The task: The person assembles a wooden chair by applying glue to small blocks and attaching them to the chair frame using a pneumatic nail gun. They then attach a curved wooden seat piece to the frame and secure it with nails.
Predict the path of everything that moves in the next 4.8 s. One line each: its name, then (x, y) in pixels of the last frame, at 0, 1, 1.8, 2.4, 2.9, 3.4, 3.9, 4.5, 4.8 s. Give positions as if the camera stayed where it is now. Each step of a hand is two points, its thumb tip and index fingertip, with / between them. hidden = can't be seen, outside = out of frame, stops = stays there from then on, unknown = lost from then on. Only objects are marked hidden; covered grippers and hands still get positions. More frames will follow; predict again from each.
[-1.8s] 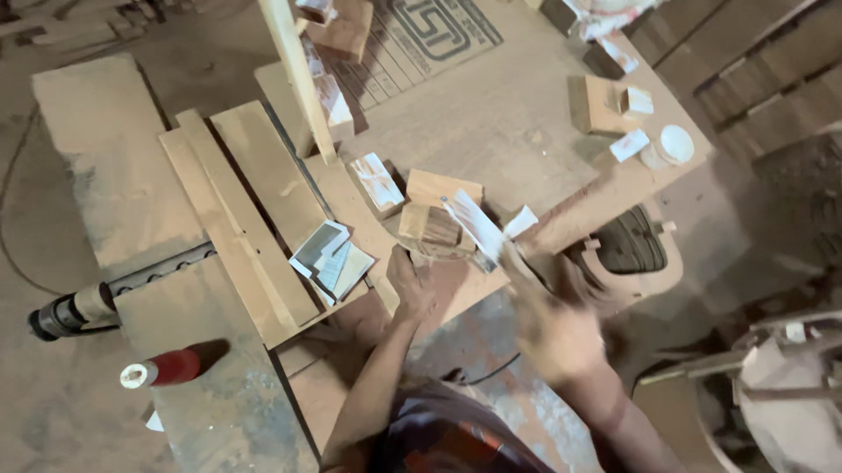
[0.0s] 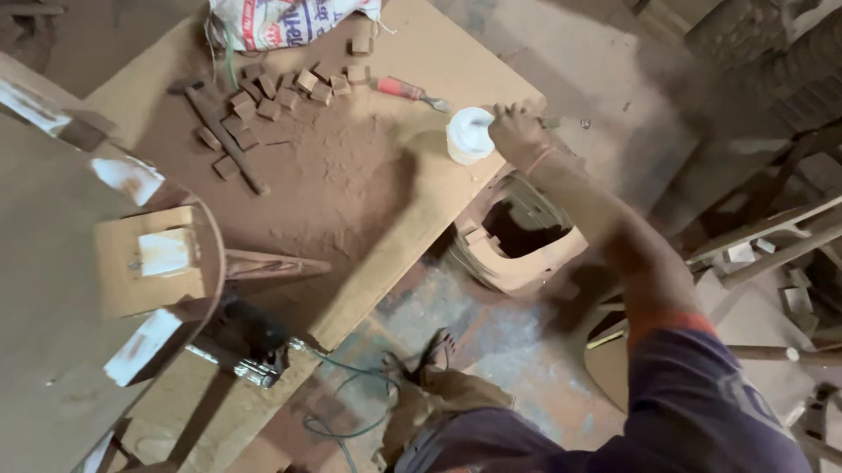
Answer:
wooden glue spreader stick: (529, 122) (531, 166) (645, 275) (736, 248) (628, 270) (529, 251) (519, 263) (499, 275) (522, 448)
rounded plywood seat ring: (521, 229) (521, 229) (521, 229) (546, 258) (488, 350) (432, 339) (430, 343) (425, 340) (431, 323)
right hand: (504, 137)/(501, 131) (518, 190)/(512, 192) (637, 293)/(629, 292) (727, 252)/(718, 246) (626, 253)/(606, 252) (504, 244)/(493, 231) (501, 257)/(482, 247) (482, 268)/(465, 259) (495, 398)/(473, 396)

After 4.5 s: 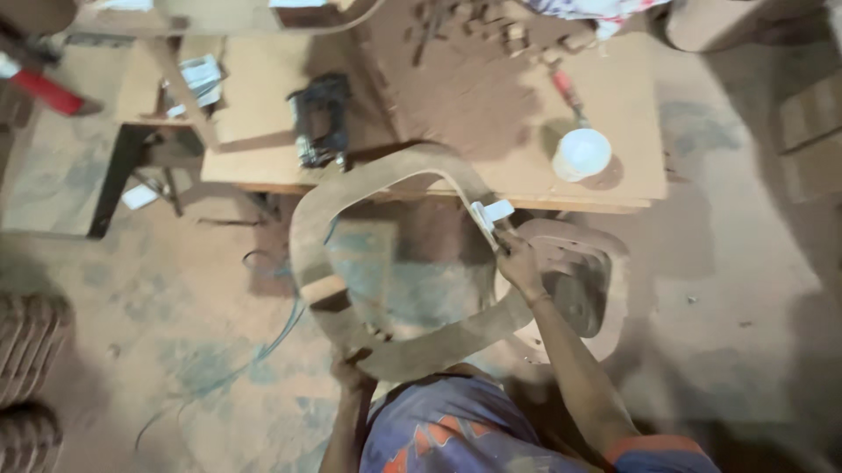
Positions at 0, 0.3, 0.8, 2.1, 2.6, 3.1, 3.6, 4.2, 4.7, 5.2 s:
wooden glue spreader stick: (496, 240) (390, 302) (348, 304) (619, 190) (617, 169) stops
rounded plywood seat ring: (408, 263) (420, 257) (421, 252) (403, 278) (200, 347) outside outside outside outside outside
left hand: (351, 345)/(359, 321) (359, 333)/(364, 310) (365, 324)/(371, 311) (338, 363)/(336, 334) (259, 402)/(226, 385) outside outside (61, 56)/outside outside outside
right hand: (492, 246)/(488, 229) (406, 306)/(395, 286) (372, 297)/(368, 277) (609, 188)/(607, 179) (587, 166)/(590, 167) (431, 250)/(424, 207) (277, 270)/(286, 237) unknown

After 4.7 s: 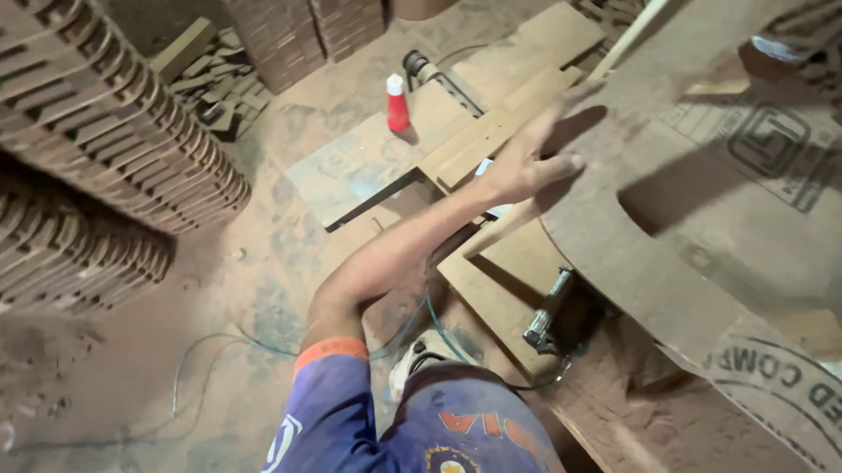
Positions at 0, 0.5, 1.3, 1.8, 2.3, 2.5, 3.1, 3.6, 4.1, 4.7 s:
rounded plywood seat ring: (750, 171) (756, 190) (759, 211) (774, 209) (770, 208) (783, 195) (771, 191) (760, 205) (771, 206) (755, 208)
left hand: (577, 167)/(594, 87) (570, 157)/(583, 84) (546, 167)/(547, 127) (562, 168)/(568, 114) (549, 167)/(560, 120) (545, 172)/(555, 121) (541, 176)/(552, 120) (540, 177)/(559, 118) (545, 177)/(560, 118) (534, 168)/(548, 124)

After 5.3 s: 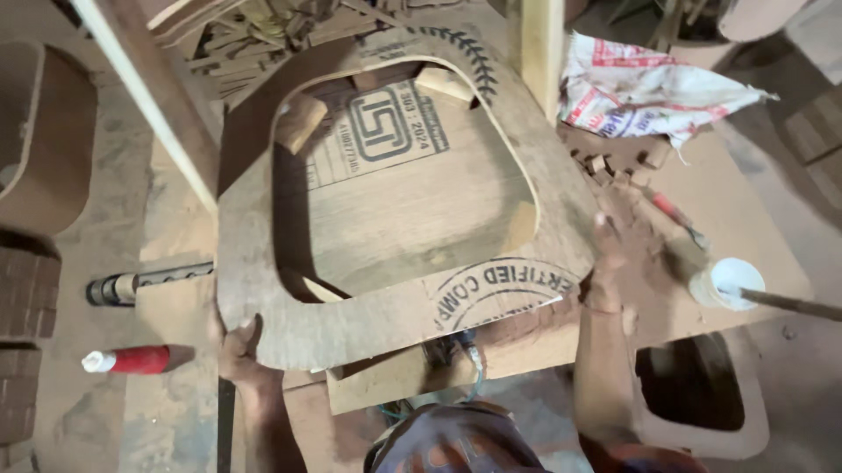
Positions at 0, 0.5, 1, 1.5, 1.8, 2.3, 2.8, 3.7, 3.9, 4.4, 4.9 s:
left hand: (248, 325)/(223, 276) (250, 321)/(228, 279) (259, 335)/(224, 282) (262, 342)/(222, 289) (262, 336)/(221, 285) (260, 331)/(215, 276) (241, 330)/(206, 280) (273, 343)/(218, 313) (273, 343)/(218, 312) (251, 343)/(214, 305) (180, 290)/(173, 248)
right hand: (597, 216)/(591, 190) (593, 221)/(580, 198) (597, 224)/(597, 200) (598, 215)/(610, 188) (598, 211)/(615, 182) (595, 200)/(621, 165) (595, 189)/(632, 150) (611, 254)/(613, 208) (608, 258)/(611, 212) (611, 249)/(608, 207) (582, 186)/(587, 140)

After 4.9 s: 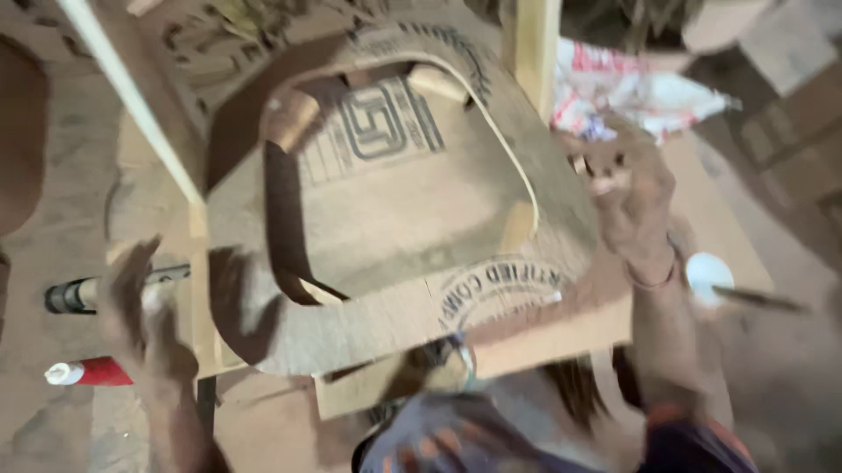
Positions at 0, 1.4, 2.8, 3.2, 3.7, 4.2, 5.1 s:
blue pneumatic nail gun: (435, 355) hidden (440, 339) (490, 382) (708, 319) (658, 297) (641, 295)
left hand: (170, 291)/(160, 246) (303, 49)/(285, 52) (439, 329)/(445, 261) (437, 324)/(448, 257) (442, 329)/(454, 254) (446, 322)/(459, 252) (444, 315)/(460, 248)
right hand: (586, 179)/(589, 134) (410, 36)/(410, 20) (421, 304)/(423, 283) (494, 356)/(481, 358) (708, 342)/(698, 305) (657, 309)/(675, 279) (656, 299)/(669, 280)

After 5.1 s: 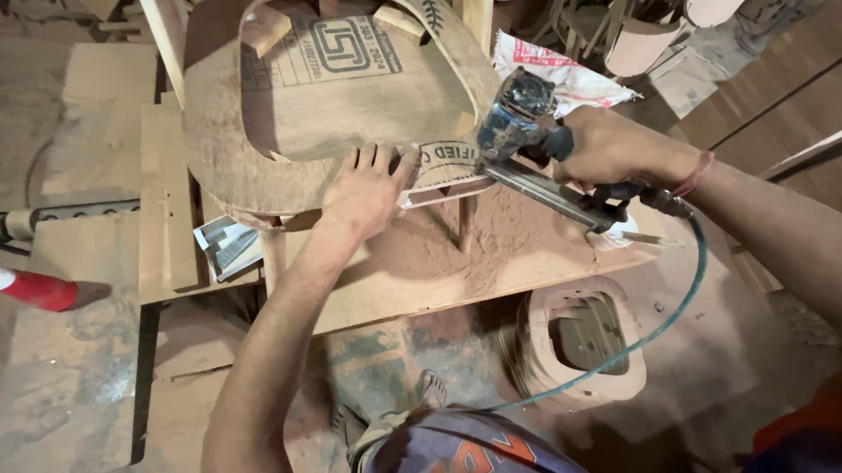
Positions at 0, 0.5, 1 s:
rounded plywood seat ring: (350, 79) (336, 80) (330, 81)
blue pneumatic nail gun: (546, 147) (498, 187) (341, 149)
left hand: (395, 210)/(411, 144) (297, 183)/(235, 142) (256, 182)/(223, 163)
right hand: (561, 173)/(571, 162) (515, 207)/(488, 182) (370, 174)/(366, 164)

